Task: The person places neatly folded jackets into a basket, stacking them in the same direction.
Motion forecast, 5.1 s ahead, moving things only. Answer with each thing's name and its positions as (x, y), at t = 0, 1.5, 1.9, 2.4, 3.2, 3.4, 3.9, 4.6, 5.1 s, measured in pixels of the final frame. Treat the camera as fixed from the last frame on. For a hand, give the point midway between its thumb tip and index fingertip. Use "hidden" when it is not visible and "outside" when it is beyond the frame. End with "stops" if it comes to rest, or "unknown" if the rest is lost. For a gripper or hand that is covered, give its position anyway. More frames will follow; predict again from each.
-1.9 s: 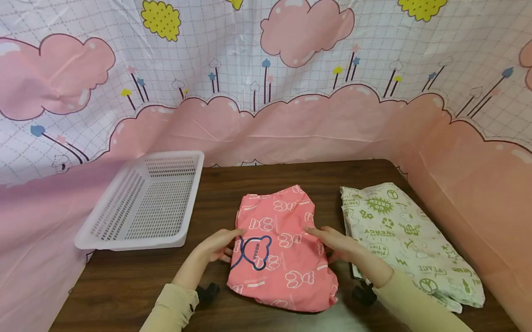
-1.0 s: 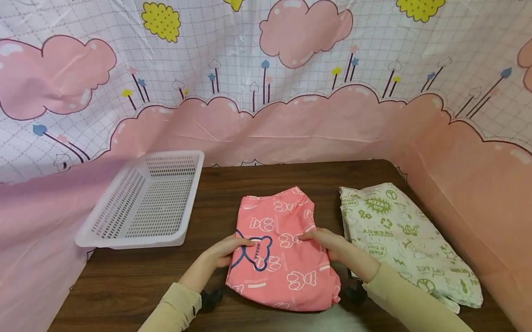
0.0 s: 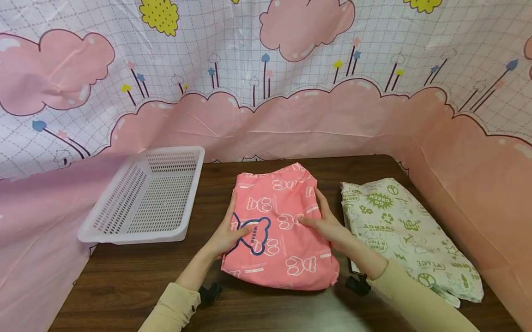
folded pink bear-print jacket: (278, 228) (177, 191) (152, 181) (141, 180) (150, 189) (152, 191) (158, 195) (160, 190) (160, 190)
left hand: (247, 208) (150, 173) (128, 164) (122, 161) (134, 176) (136, 181) (150, 179) (196, 159) (228, 164)
right hand: (310, 201) (218, 159) (194, 154) (182, 157) (183, 171) (183, 175) (177, 176) (213, 166) (256, 167)

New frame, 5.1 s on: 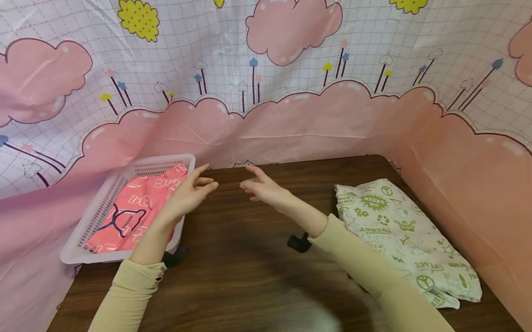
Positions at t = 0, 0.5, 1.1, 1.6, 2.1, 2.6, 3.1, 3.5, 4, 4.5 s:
folded white jacket with green print: (402, 240) (402, 240) (402, 240) (400, 242) (393, 246) (390, 247) (379, 240) (369, 232) (330, 220) (275, 210)
left hand: (219, 173) (280, 203) (338, 221) (359, 219) (361, 222) (361, 226) (351, 221) (341, 213) (306, 204) (248, 193)
right hand: (247, 174) (341, 189) (421, 210) (420, 217) (411, 225) (407, 226) (398, 220) (390, 213) (358, 202) (306, 191)

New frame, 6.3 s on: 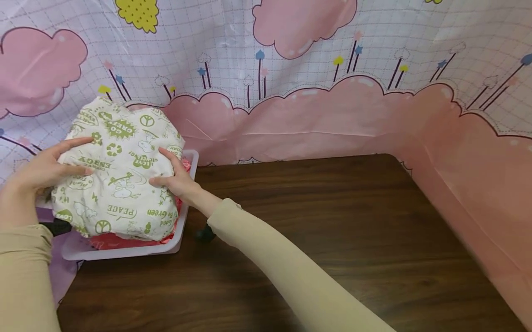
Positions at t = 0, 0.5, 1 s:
folded white jacket with green print: (121, 173) (140, 193) (146, 197)
left hand: (102, 152) (132, 181) (136, 193)
right hand: (159, 163) (172, 180) (177, 185)

